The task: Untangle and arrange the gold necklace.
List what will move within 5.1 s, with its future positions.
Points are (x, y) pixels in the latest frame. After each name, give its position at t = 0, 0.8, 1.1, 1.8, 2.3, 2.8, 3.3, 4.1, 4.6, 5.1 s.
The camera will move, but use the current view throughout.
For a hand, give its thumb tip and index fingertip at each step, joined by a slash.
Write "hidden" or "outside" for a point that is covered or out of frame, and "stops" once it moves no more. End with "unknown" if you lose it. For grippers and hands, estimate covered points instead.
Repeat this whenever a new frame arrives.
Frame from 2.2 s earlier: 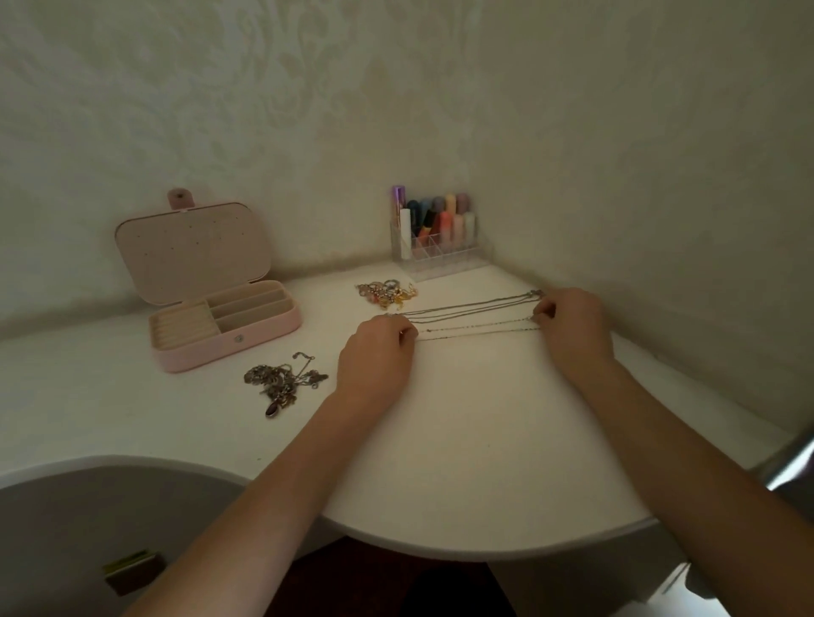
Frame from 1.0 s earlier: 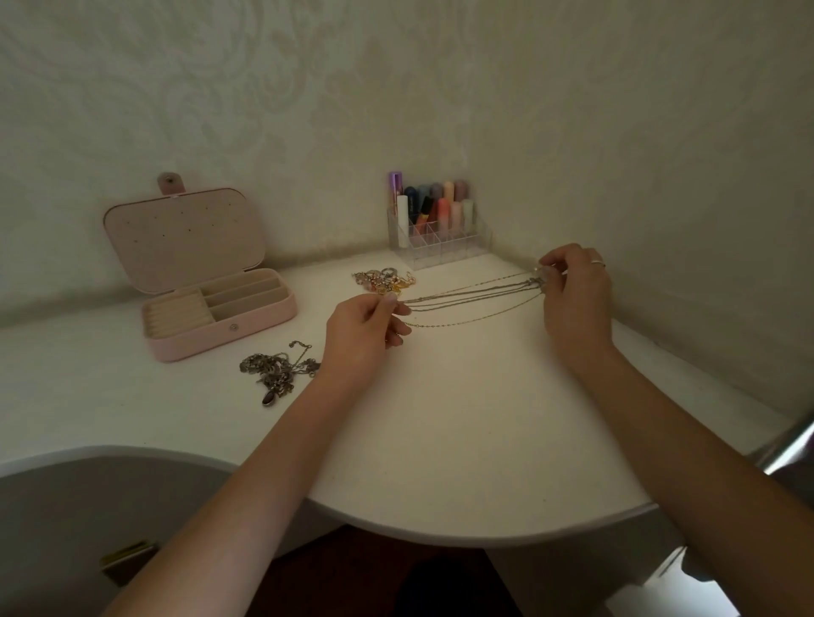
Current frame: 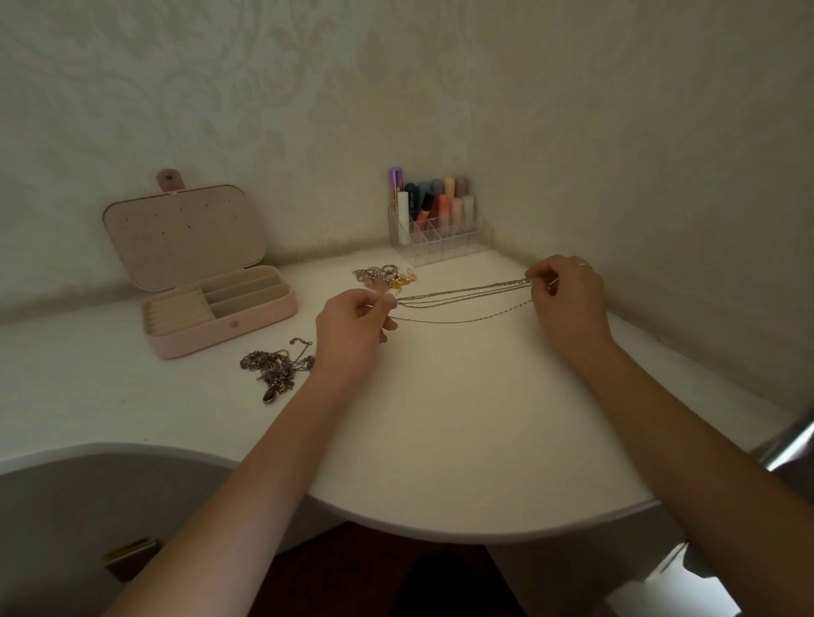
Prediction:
thin gold chain necklace: (463, 321) (434, 343) (435, 343) (434, 345) (430, 356) (425, 359) (430, 358) (434, 358) stops
left hand: (387, 290)/(394, 304) (405, 291)/(415, 306) (404, 291)/(415, 301) (402, 299)/(412, 317) (419, 309)/(426, 319) (403, 314)/(415, 322) (405, 316)/(427, 330) (406, 322)/(423, 321) (405, 320)/(415, 319) (395, 324)/(397, 321)
right hand: (543, 280)/(528, 276) (419, 315)/(413, 305) (425, 309)/(424, 309) (426, 304)/(425, 304) (421, 311)/(412, 306) (421, 312)/(414, 308) (421, 304)/(416, 309) (426, 303)/(426, 306) (426, 304)/(423, 303) (446, 312)/(428, 311)

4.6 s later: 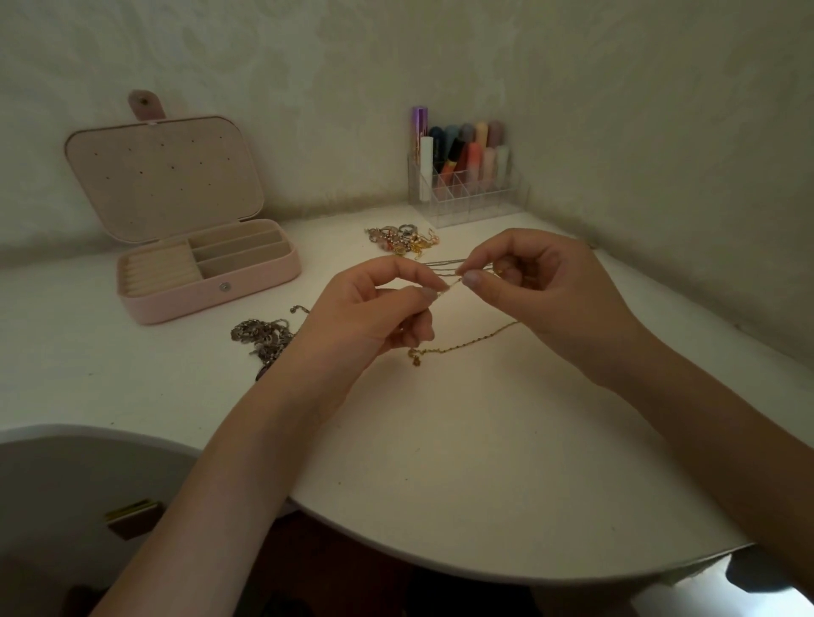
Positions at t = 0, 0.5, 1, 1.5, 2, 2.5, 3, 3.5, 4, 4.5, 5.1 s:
thin gold chain necklace: (468, 341) (470, 340) (471, 341) (470, 341) (462, 337) (460, 341) (452, 347) (433, 334) (460, 334) (440, 338) (444, 336)
left hand: (433, 291)/(448, 290) (418, 295)/(422, 292) (417, 302)/(419, 298) (408, 298)/(444, 295) (412, 300)/(446, 301) (428, 294)/(446, 293) (418, 286)/(439, 295) (412, 281)/(424, 296) (416, 273)/(428, 287) (426, 281)/(434, 293) (420, 279)/(427, 296)
right hand: (462, 272)/(458, 271) (482, 283)/(461, 281) (496, 283)/(468, 287) (494, 282)/(465, 284) (455, 293)/(446, 277) (450, 298)/(450, 293) (447, 297)/(439, 296) (437, 311)/(438, 310) (440, 288)/(435, 287) (432, 301)/(423, 303) (441, 297)/(436, 302)

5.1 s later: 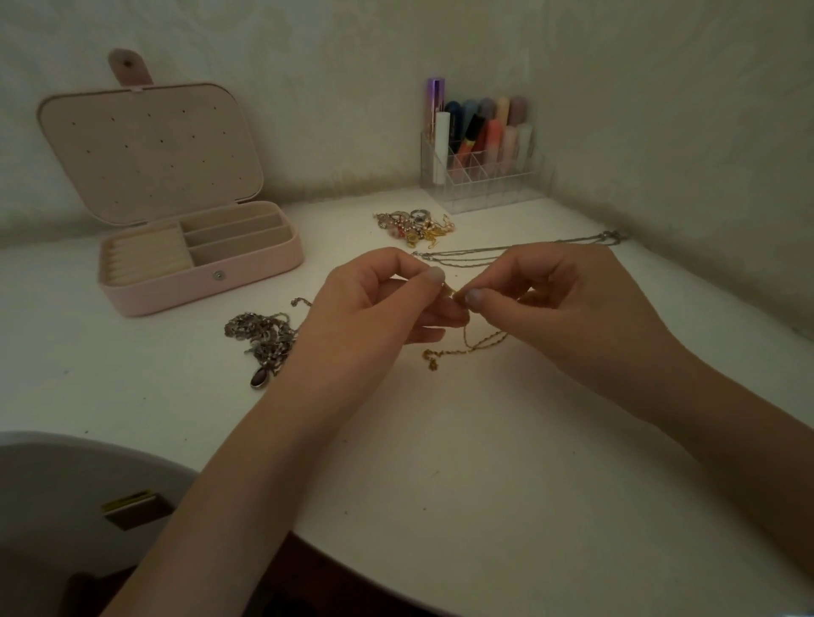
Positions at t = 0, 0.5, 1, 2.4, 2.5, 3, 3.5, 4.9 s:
left hand: (440, 271)/(449, 292) (461, 296)/(436, 281) (465, 304)/(437, 276) (464, 316)/(441, 287) (463, 319)/(441, 290) (463, 325)/(447, 294) (449, 307)/(452, 288) (456, 289)/(402, 307)
right hand: (465, 293)/(460, 299) (471, 283)/(459, 282) (471, 282)/(472, 284) (470, 298)/(466, 299) (476, 298)/(469, 297) (482, 292)/(475, 290) (495, 274)/(493, 275) (467, 284)/(467, 296)

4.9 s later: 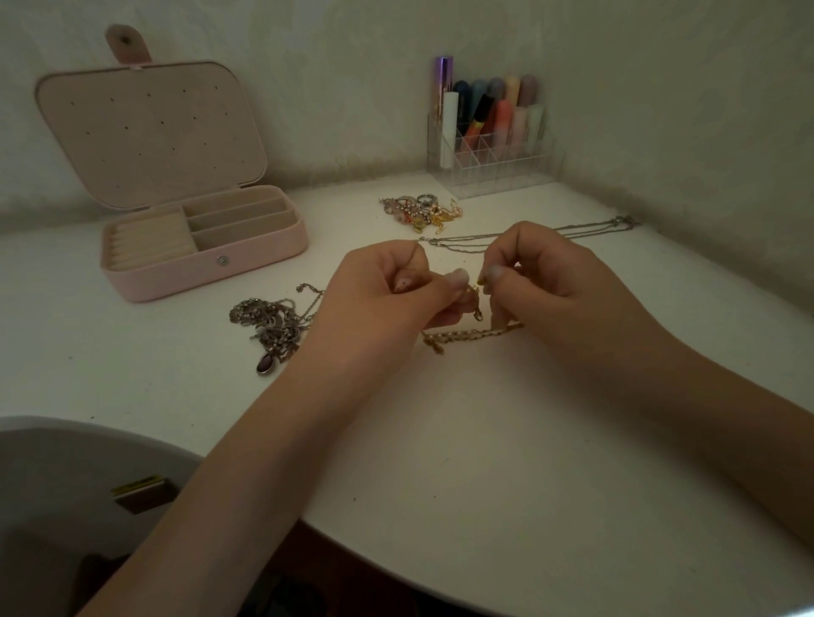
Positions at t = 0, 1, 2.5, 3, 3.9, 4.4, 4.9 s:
thin gold chain necklace: (468, 331) (460, 330) (471, 334) (478, 334) (480, 335) stops
left hand: (467, 273)/(412, 292) (453, 249)/(383, 261) (462, 263)/(468, 265) (466, 266)/(476, 265) (473, 276)/(473, 277) (479, 271)/(474, 274) (482, 272)/(477, 273)
right hand: (478, 268)/(478, 281) (446, 301)/(453, 307) (473, 270)/(467, 274) (495, 260)/(485, 252) (486, 279)/(484, 275) (490, 267)/(483, 265) (491, 264)/(477, 271)

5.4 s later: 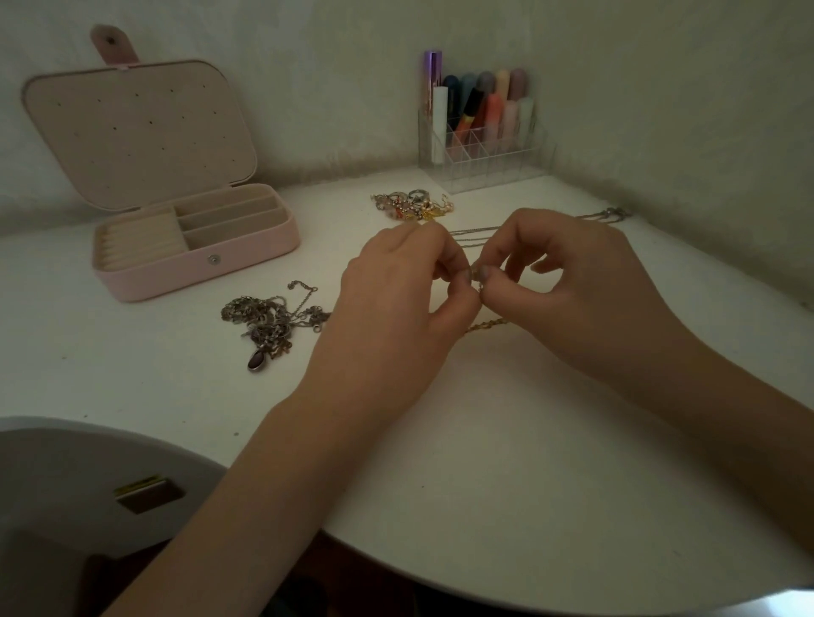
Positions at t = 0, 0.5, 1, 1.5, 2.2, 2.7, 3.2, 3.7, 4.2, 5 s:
left hand: (476, 268)/(468, 271) (458, 265)/(457, 269) (461, 265)/(459, 271) (464, 279)/(463, 285) (469, 278)/(466, 283) (468, 275)/(467, 283) (470, 278)/(471, 282) (470, 278)/(468, 283) (471, 279)/(469, 286) (464, 268)/(465, 284)
right hand: (475, 272)/(472, 273) (476, 251)/(462, 246) (468, 271)/(465, 277) (482, 257)/(478, 260) (478, 281)/(474, 284) (468, 280)/(465, 287) (474, 283)/(468, 288) (476, 287)/(476, 289) (469, 281)/(471, 289) (475, 276)/(478, 274)

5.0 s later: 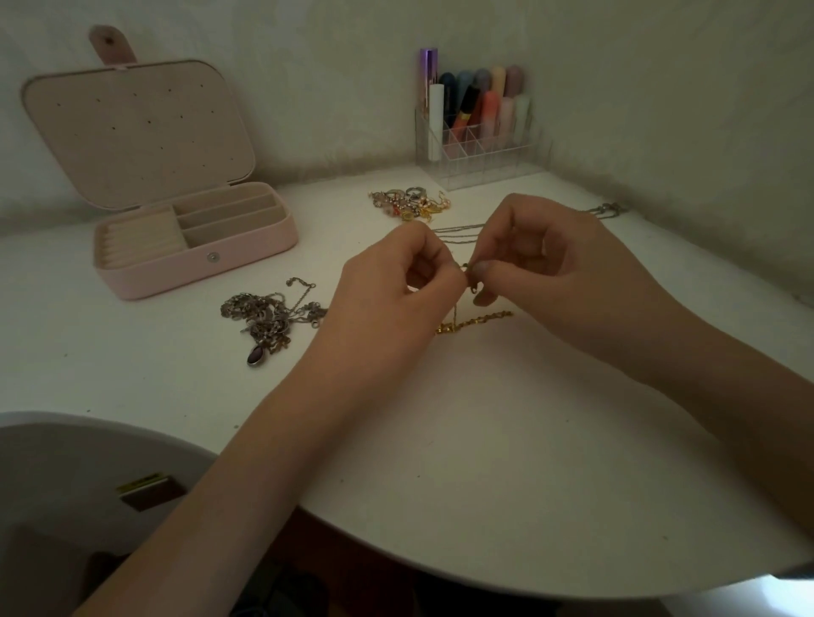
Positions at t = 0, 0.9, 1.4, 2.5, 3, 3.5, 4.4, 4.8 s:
left hand: (458, 263)/(460, 278) (450, 258)/(472, 284) (459, 263)/(483, 274) (467, 254)/(487, 279) (461, 249)/(476, 275) (460, 247)/(472, 276) (440, 229)/(446, 278) (441, 230)/(445, 277)
right hand: (469, 270)/(472, 268) (472, 255)/(475, 259) (490, 229)/(476, 217) (500, 210)/(474, 214) (465, 232)/(467, 253) (467, 242)/(466, 259) (497, 239)/(485, 218) (496, 246)/(488, 215)

